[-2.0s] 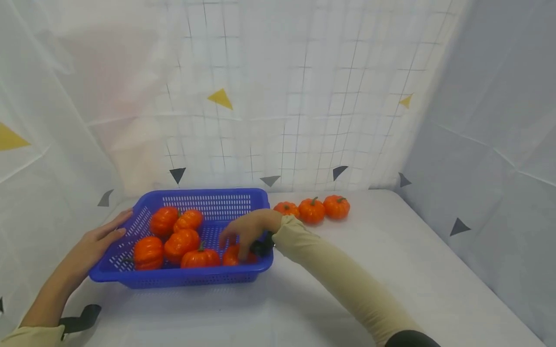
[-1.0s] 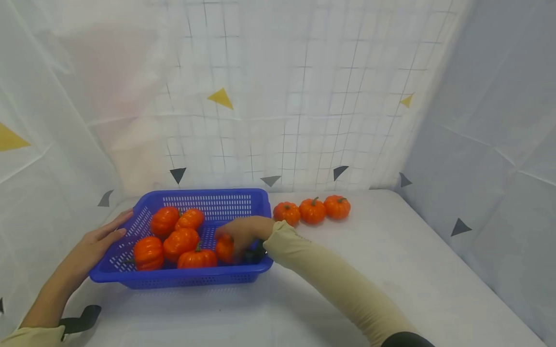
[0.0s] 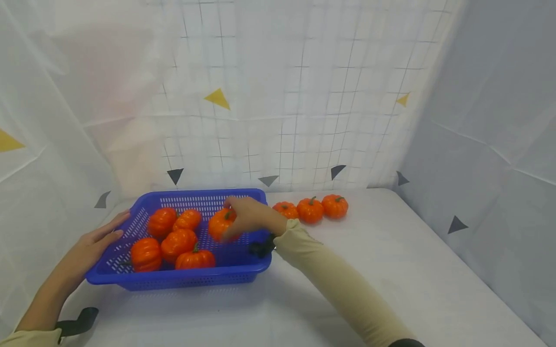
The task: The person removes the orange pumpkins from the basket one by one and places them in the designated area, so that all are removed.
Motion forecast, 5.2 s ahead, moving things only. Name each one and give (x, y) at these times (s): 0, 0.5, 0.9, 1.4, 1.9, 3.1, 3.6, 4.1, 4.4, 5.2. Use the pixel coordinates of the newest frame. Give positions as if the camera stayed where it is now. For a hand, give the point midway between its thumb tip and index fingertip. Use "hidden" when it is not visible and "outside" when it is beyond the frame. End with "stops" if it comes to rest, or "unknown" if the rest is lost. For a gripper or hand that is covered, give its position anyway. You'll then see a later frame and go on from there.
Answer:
small orange pumpkin: (224, 226) (229, 220) (240, 214) (253, 213) (264, 214) (287, 218) (287, 231) stops
right hand: (227, 225) (232, 220) (241, 215) (255, 214) (266, 214) (292, 222) (290, 231) (292, 235) (293, 233) (286, 217)

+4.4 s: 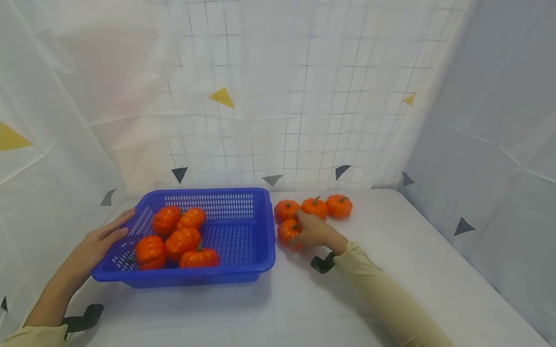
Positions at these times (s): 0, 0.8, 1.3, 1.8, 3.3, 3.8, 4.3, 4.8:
small orange pumpkin: (200, 259) (200, 259) (200, 259) (200, 259) (200, 259) (205, 255) (208, 253) (213, 249)
right hand: (296, 233) (289, 217) (244, 210) (210, 221) (209, 257) (213, 255) (213, 251) (218, 247)

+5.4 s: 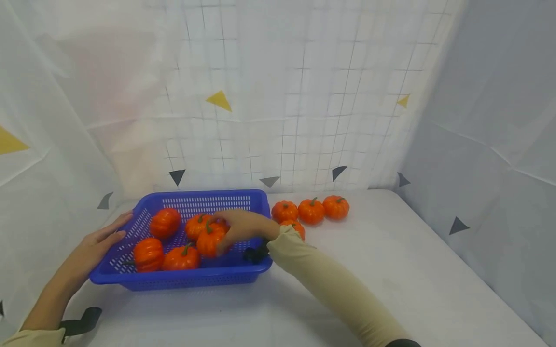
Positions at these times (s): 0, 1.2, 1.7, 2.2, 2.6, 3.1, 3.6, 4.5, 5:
small orange pumpkin: (214, 240) (245, 220) (266, 215) (286, 211) (290, 209) (308, 207) (318, 213) (318, 229) (319, 232)
right hand: (217, 238) (247, 219) (270, 215) (289, 211) (294, 208) (312, 207) (323, 216) (327, 225) (326, 229)

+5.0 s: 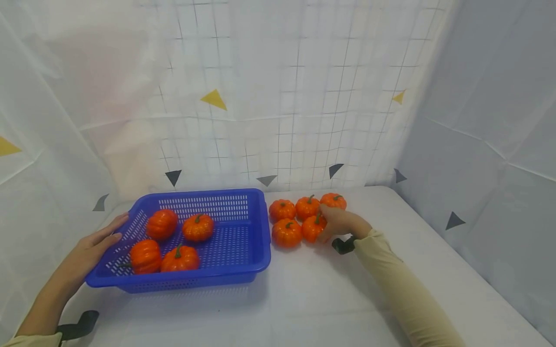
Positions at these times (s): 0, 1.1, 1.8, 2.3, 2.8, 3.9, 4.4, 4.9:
small orange pumpkin: (180, 260) (180, 260) (180, 260) (179, 261) (184, 260) (186, 238) (185, 229) (211, 219)
right hand: (324, 227) (220, 215) (186, 255) (187, 258) (191, 259) (190, 236) (190, 228) (215, 218)

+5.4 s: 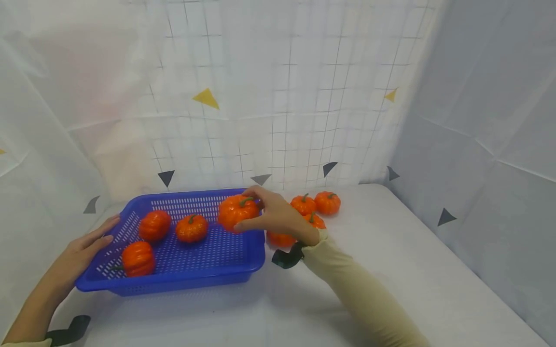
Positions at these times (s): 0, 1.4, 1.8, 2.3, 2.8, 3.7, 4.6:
small orange pumpkin: (239, 213) (320, 203) (332, 209) (339, 214) (340, 221) stops
right hand: (241, 214) (323, 202) (336, 206) (344, 213) (345, 221) (332, 204) (221, 204)

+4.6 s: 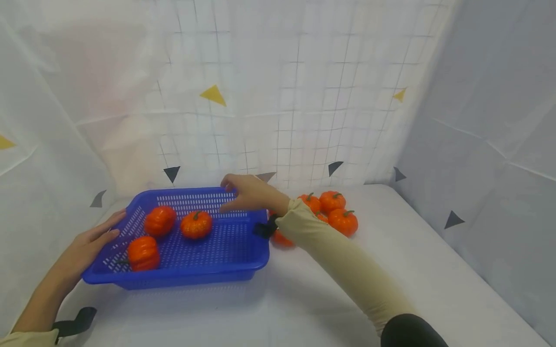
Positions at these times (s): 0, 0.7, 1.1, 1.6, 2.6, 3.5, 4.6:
small orange pumpkin: (196, 226) (196, 226) (195, 227) (195, 225) (200, 230) (201, 219) (222, 215)
right hand: (225, 201) (195, 208) (198, 211) (200, 227) (201, 231) (200, 219) (223, 215)

